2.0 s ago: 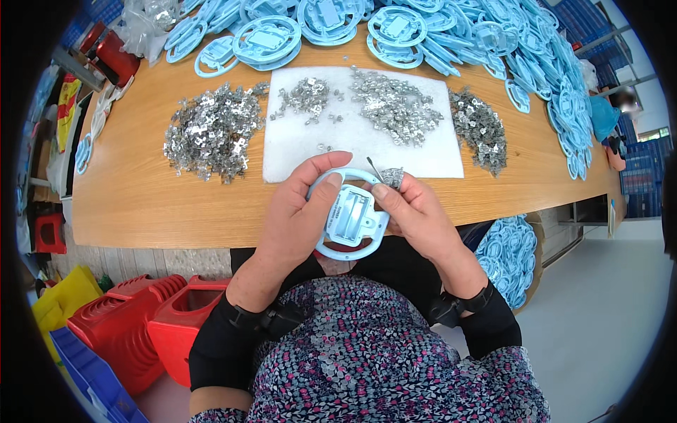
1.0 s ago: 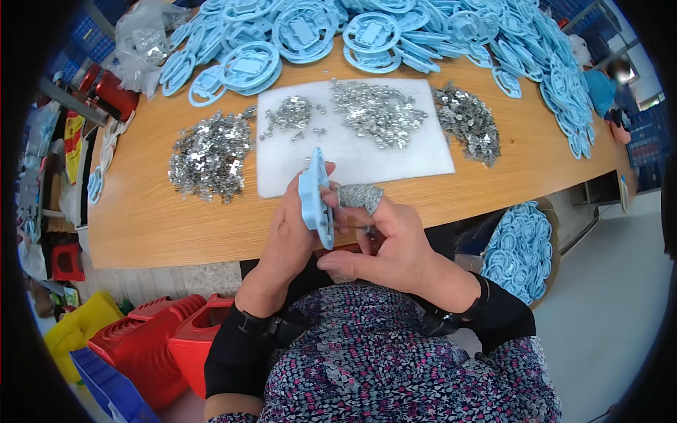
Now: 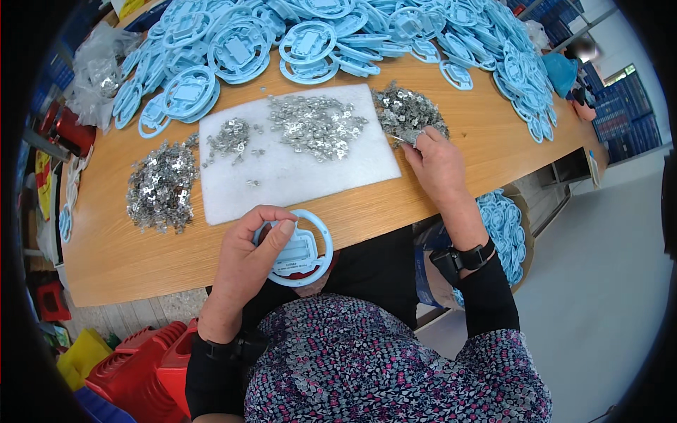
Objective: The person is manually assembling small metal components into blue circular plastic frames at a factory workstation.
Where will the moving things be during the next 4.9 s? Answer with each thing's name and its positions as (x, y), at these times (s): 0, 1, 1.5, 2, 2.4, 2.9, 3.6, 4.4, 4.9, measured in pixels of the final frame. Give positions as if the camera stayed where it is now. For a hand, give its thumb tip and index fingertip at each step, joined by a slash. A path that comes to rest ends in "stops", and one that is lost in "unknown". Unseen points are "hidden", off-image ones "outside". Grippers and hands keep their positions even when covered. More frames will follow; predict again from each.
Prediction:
light blue circular plastic frame: (295, 249) (305, 240) (293, 215) (296, 222) (298, 225) (290, 228) (320, 237) (274, 237) (278, 259)
small screwdriver: (406, 143) (331, 187) (341, 185) (329, 196) (314, 208) (317, 207) (348, 181) (326, 211) (322, 168)
left hand: (290, 224)/(293, 220) (306, 210)/(306, 211) (283, 209)/(281, 185) (289, 217)/(286, 190) (293, 221)/(290, 195) (273, 224)/(270, 194) (291, 221)/(293, 189) (269, 212)/(295, 208) (260, 241)/(267, 215)
right hand: (407, 145)/(418, 148) (323, 201)/(334, 196) (328, 200)/(343, 198) (327, 202)/(346, 200) (323, 209)/(337, 203) (311, 214)/(323, 203) (332, 201)/(327, 197) (300, 215)/(296, 191) (304, 192)/(314, 191)

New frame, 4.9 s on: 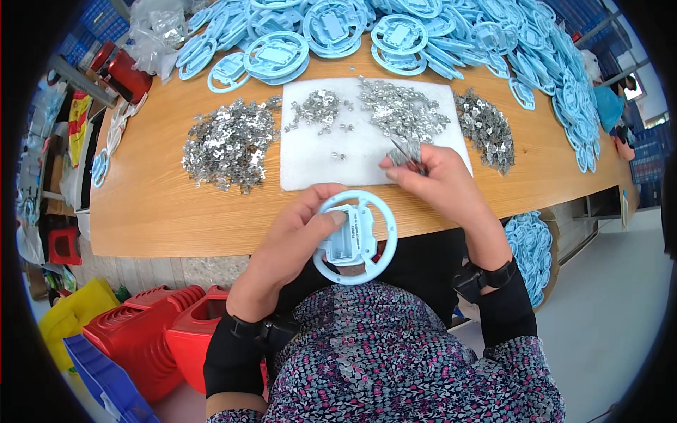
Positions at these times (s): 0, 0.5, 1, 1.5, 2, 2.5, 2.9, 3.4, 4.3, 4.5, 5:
light blue circular plastic frame: (352, 237) (323, 229) (322, 231) (322, 231) (320, 230) (336, 236) (349, 244) (341, 243) (342, 225) stops
small screwdriver: (408, 157) (302, 123) (312, 133) (401, 132) (393, 146) (383, 164) (377, 180) (372, 187) (353, 196) (357, 204) (370, 193)
small metal spring contact: hidden hidden hidden hidden (383, 151) (364, 173) (353, 190) (349, 188) hidden hidden hidden
left hand: (339, 215)/(347, 192) (311, 198)/(319, 187) (312, 198)/(324, 193) (312, 202)/(321, 198) (307, 197)/(319, 192) (322, 182)/(337, 187) (347, 191)/(361, 197) (339, 189)/(352, 197) (320, 190)/(333, 181) stops
right hand: (389, 176)/(395, 177) (307, 131)/(320, 127) (325, 138)/(334, 134) (396, 141)/(417, 141) (390, 158)/(408, 157) (369, 175)/(382, 176) (362, 193)/(361, 181) (360, 197)/(358, 181) (347, 207)/(368, 204) (351, 211)/(367, 205) (377, 207)/(388, 203)

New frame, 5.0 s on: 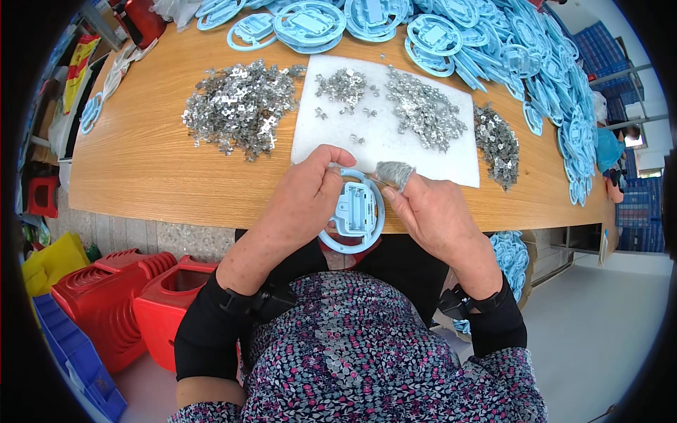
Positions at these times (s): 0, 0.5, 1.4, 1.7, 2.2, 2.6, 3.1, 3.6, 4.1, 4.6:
light blue circular plastic frame: (350, 211) (353, 212) (350, 212) (372, 224) (354, 205) (359, 211) (370, 211) (403, 204) (409, 198) (472, 222)
small screwdriver: (382, 182) (380, 202) (374, 189) (404, 181) (417, 194) (419, 186) (427, 188) (446, 192) (451, 194) (505, 224)
left hand: (334, 170)/(349, 166) (337, 168)/(349, 167) (332, 169)/(348, 164) (355, 187)/(374, 174) (365, 191)/(392, 186) (376, 204)/(406, 208) (382, 198)/(415, 210) (413, 218)/(404, 153) (420, 216)/(406, 154) (438, 202)/(437, 150)
right hand: (388, 198)/(398, 196) (400, 212)/(405, 212) (396, 211)/(402, 201) (404, 194)/(385, 196) (394, 200)/(389, 177) (389, 208)/(383, 195) (408, 199)/(392, 200) (435, 204)/(418, 205) (441, 207)/(426, 212) (501, 235)/(484, 241)

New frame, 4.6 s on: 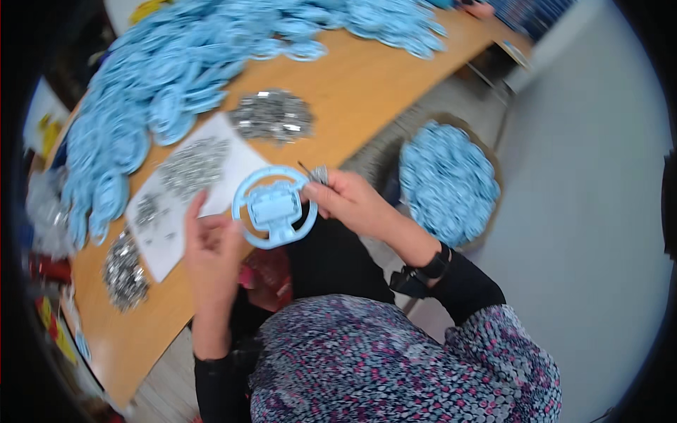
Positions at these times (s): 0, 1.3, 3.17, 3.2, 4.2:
light blue circular plastic frame: (110, 192) (111, 185) (178, 251) (178, 254) (182, 276)
small screwdriver: (310, 173) (279, 186) (201, 196) (204, 203) (179, 246)
left hand: (232, 224)/(204, 193) (130, 173)/(105, 164) (164, 261)/(174, 243) (165, 261)/(174, 244) (170, 254)/(176, 248)
right hand: (309, 188)/(312, 202) (276, 190)/(270, 187) (194, 226)/(200, 228) (195, 228)/(201, 230) (179, 250)/(189, 235)

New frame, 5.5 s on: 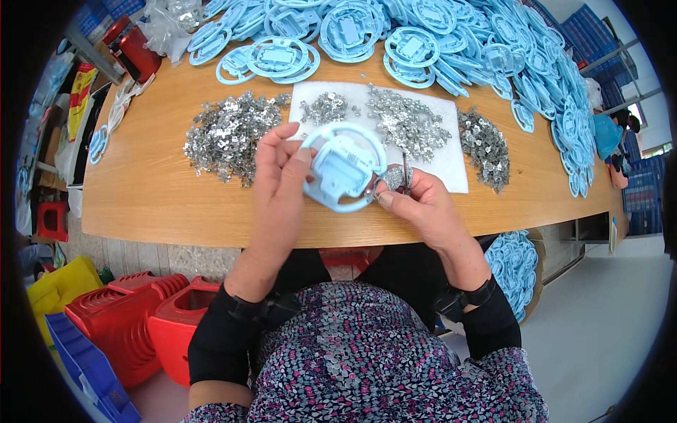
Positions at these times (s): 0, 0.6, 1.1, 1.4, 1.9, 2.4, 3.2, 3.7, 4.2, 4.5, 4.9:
light blue circular plastic frame: (343, 166) (348, 202) (347, 204) (348, 204) (350, 204) (351, 203) (342, 204) (335, 197) (352, 203) stops
small screwdriver: (405, 174) (404, 180) (371, 186) (371, 198) (381, 204) (404, 174) (389, 209) (381, 209) (399, 191) (384, 211) (382, 208)
left hand: (305, 151)/(301, 123) (349, 193)/(340, 168) (348, 194)/(339, 169) (349, 192)/(342, 169) (351, 191)/(342, 170) (345, 192)/(344, 168) (343, 179)/(368, 174) (334, 175)/(350, 164) (345, 190)/(345, 165) stops
right hand: (377, 196)/(370, 185) (386, 189)/(385, 179) (378, 195)/(394, 196) (379, 214)/(384, 204) (392, 208)/(396, 203) (394, 188)/(409, 197) (377, 210)/(365, 193) (374, 221)/(371, 192) (405, 206)/(407, 202) (393, 217)/(397, 214) (396, 216)/(403, 217)

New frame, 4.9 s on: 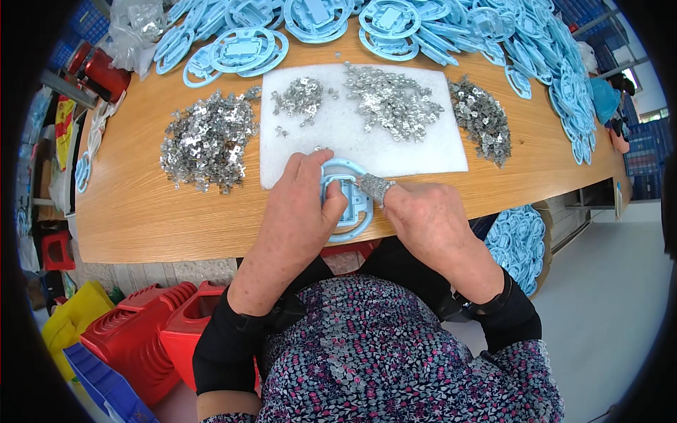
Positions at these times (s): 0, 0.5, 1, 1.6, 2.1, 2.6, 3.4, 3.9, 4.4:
light blue circular plastic frame: (340, 200) (341, 200) (342, 199) (309, 192) (324, 200) (334, 212) (377, 215) (358, 204) (355, 193)
small screwdriver: (373, 198) (370, 192) (372, 192) (400, 174) (362, 207) (396, 170) (414, 175) (415, 188) (416, 201)
left hand: (329, 185)/(327, 155) (330, 184)/(327, 157) (331, 182)/(327, 156) (318, 164)/(343, 157) (328, 180)/(352, 155) (339, 177)/(381, 149) (380, 203)/(376, 171) (329, 161)/(353, 158) (319, 168)/(336, 168)
right hand: (389, 205)/(397, 205) (388, 199)/(391, 199) (391, 203)/(391, 197) (401, 188)/(392, 166) (365, 215)/(358, 196) (387, 191)/(369, 185) (398, 194)/(395, 191) (402, 256)/(390, 218) (399, 206)/(387, 194)

